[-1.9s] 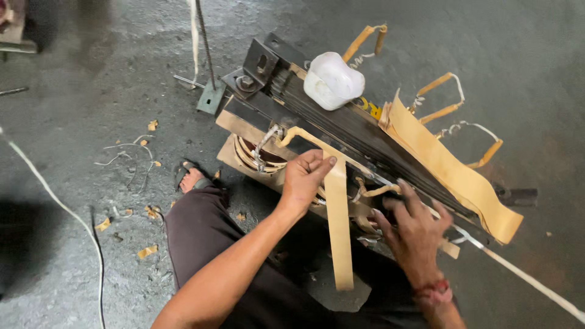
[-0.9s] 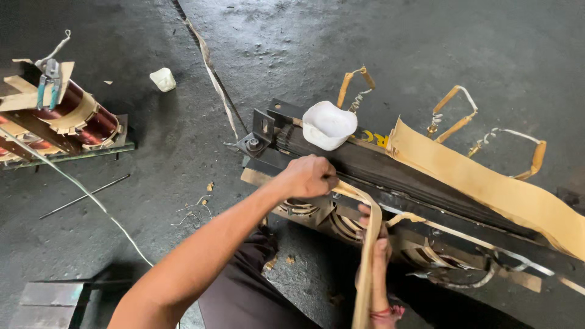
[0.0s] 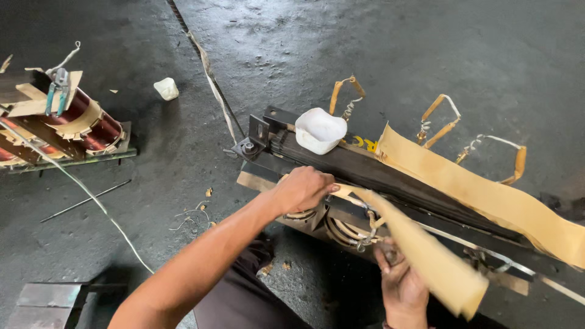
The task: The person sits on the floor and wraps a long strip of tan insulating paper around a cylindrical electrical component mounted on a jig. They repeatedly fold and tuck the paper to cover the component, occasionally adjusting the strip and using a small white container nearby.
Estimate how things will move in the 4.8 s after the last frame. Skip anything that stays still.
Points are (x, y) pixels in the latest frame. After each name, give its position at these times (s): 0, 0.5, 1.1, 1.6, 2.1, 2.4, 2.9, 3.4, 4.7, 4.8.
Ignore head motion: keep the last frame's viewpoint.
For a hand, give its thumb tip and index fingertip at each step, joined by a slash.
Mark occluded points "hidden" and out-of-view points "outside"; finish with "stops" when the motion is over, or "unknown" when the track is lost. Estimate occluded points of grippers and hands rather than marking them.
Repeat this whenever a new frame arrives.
tan insulating paper strip: (416, 247) (364, 201) (400, 161) (344, 221) (396, 191) (374, 204) (416, 246) (382, 197) (357, 213) (355, 218)
left hand: (337, 189)/(327, 189) (338, 184)/(325, 189) (336, 188)/(329, 190) (343, 178)/(330, 178) (340, 189)/(330, 195) (341, 190)/(327, 198) (350, 204)/(339, 201) (347, 200)/(330, 207) (351, 211)/(353, 217) (349, 217)/(348, 220)
right hand: (409, 242)/(403, 236) (330, 223)/(341, 232) (391, 244)/(392, 251) (340, 232)/(355, 246) (351, 240)/(367, 245) (341, 219)/(351, 226) (394, 253)/(406, 261) (342, 219)/(355, 222) (357, 239)/(389, 230) (340, 242)/(372, 227)

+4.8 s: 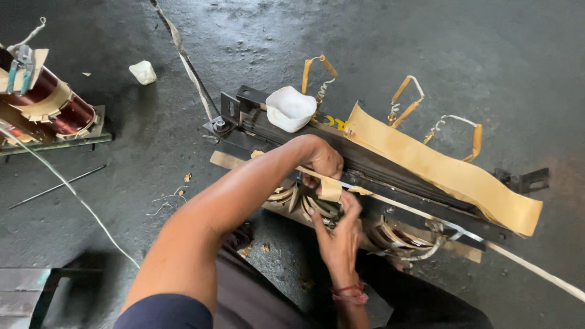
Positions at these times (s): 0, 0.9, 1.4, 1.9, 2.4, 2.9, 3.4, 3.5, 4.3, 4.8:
tan insulating paper strip: (330, 190) (356, 166) (340, 192) (347, 200) (368, 162) (342, 201) (366, 176) (368, 177) (363, 192) (364, 194)
left hand: (326, 191)/(325, 194) (336, 168)/(333, 168) (342, 175)/(348, 180) (341, 176)/(347, 182) (344, 194)/(358, 176) (349, 184)/(355, 184) (351, 181)/(349, 174) (358, 176)/(349, 175) (359, 184)/(350, 193) (364, 187)/(364, 184)
right hand: (314, 211)/(344, 196) (375, 178)/(379, 167) (331, 202)/(375, 188) (336, 205)/(362, 197) (366, 162)/(375, 158) (324, 202)/(351, 201) (371, 177)/(382, 177) (372, 169)/(382, 170) (371, 202)/(371, 194) (370, 199)/(369, 197)

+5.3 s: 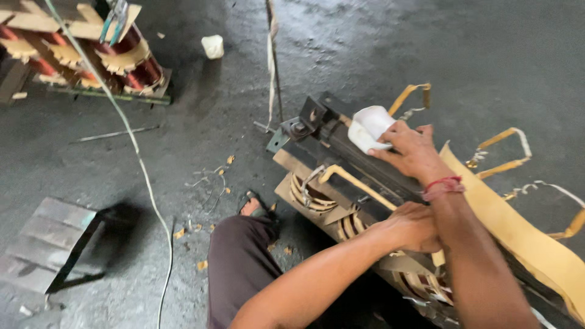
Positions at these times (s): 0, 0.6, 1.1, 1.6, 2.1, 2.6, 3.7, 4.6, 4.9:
tan insulating paper strip: (438, 258) (430, 249) (425, 241) (422, 245) (426, 251) (431, 236) (436, 254) (432, 251) (422, 237)
left hand: (441, 243)/(442, 234) (426, 237)/(426, 240) (422, 241)/(426, 247) (440, 237)/(428, 242) (421, 250)/(424, 242) (434, 235)/(425, 229) (431, 255)/(439, 245) (437, 246)/(430, 241) (440, 219)/(427, 220)
right hand: (370, 155)/(377, 144) (445, 186)/(472, 173) (382, 270)/(440, 254) (434, 256)/(419, 249) (435, 248)/(427, 246) (407, 266)/(444, 241) (427, 311)/(422, 304) (446, 249)/(433, 247) (440, 233)/(415, 230)

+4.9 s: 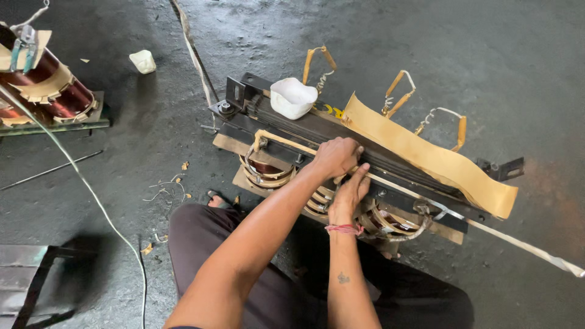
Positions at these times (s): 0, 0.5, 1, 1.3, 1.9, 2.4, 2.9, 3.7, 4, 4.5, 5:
tan insulating paper strip: (354, 170) (353, 169) (353, 169) (347, 161) stops
tan insulating paper strip: (428, 157) (428, 157) (428, 157) (428, 157) (422, 134) (295, 213) (364, 236) (366, 253) (373, 229) (371, 230) (378, 233)
left hand: (360, 148)/(353, 154) (355, 181)/(364, 169) (360, 130)/(348, 138) (302, 168)/(302, 158) (304, 184)/(305, 178) (238, 175)/(244, 164) (363, 230)/(358, 178) (384, 223)/(406, 232) (398, 193)/(413, 216) (402, 196)/(411, 209) (403, 200)/(406, 222)
right hand: (366, 163)/(350, 168) (337, 240)/(346, 236) (356, 172)/(358, 167) (358, 150)/(365, 147) (368, 98)/(374, 98) (284, 239)/(292, 227) (404, 232)/(416, 205) (412, 202)/(441, 178) (443, 167)/(479, 144) (448, 154)/(479, 132) (423, 182)/(460, 144)

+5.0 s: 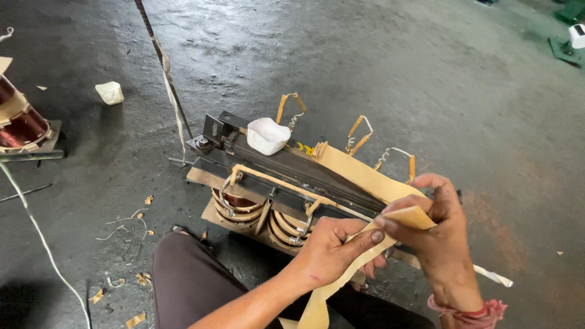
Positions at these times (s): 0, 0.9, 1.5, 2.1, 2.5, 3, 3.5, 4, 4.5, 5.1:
tan insulating paper strip: (356, 263) (375, 241) (331, 188) (375, 222) (372, 212) (385, 189) (388, 182) (414, 183) (253, 234) (290, 264)
left hand: (381, 232)/(383, 253) (387, 220)/(398, 246) (325, 142)/(350, 155) (374, 206)/(384, 226) (361, 223)/(370, 239) (346, 237)/(349, 248) (333, 243)/(337, 248) (299, 277)/(296, 279) (236, 221)/(242, 217) (272, 247)/(280, 243)
right hand: (395, 216)/(422, 183) (438, 167)/(475, 140) (289, 325)/(291, 297) (399, 143)/(442, 119) (406, 140)/(444, 122) (423, 128)/(458, 111) (424, 119)/(432, 114) (432, 123)/(453, 109) (287, 204)/(296, 182) (273, 146)/(277, 137)

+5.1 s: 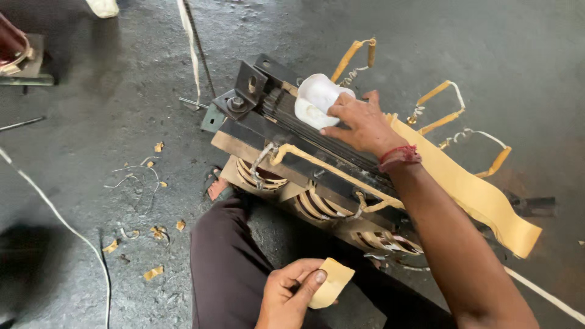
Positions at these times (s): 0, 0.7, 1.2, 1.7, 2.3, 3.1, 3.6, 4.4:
tan insulating paper strip: (331, 281) (350, 260) (392, 296) (426, 302) (396, 292) (385, 252) (389, 245) (441, 298)
left hand: (321, 274)/(329, 268) (350, 240)/(365, 232) (401, 271)/(411, 272) (422, 299)/(428, 288) (405, 289)/(393, 259) (392, 177)/(394, 171) (407, 211)/(407, 202) (405, 217)/(401, 211)
right hand: (325, 134)/(331, 121) (388, 234)/(409, 206) (411, 281)/(409, 251) (411, 298)/(413, 282) (407, 304)/(408, 285) (392, 228)/(383, 224) (387, 229)/(380, 225) (450, 240)/(457, 240)

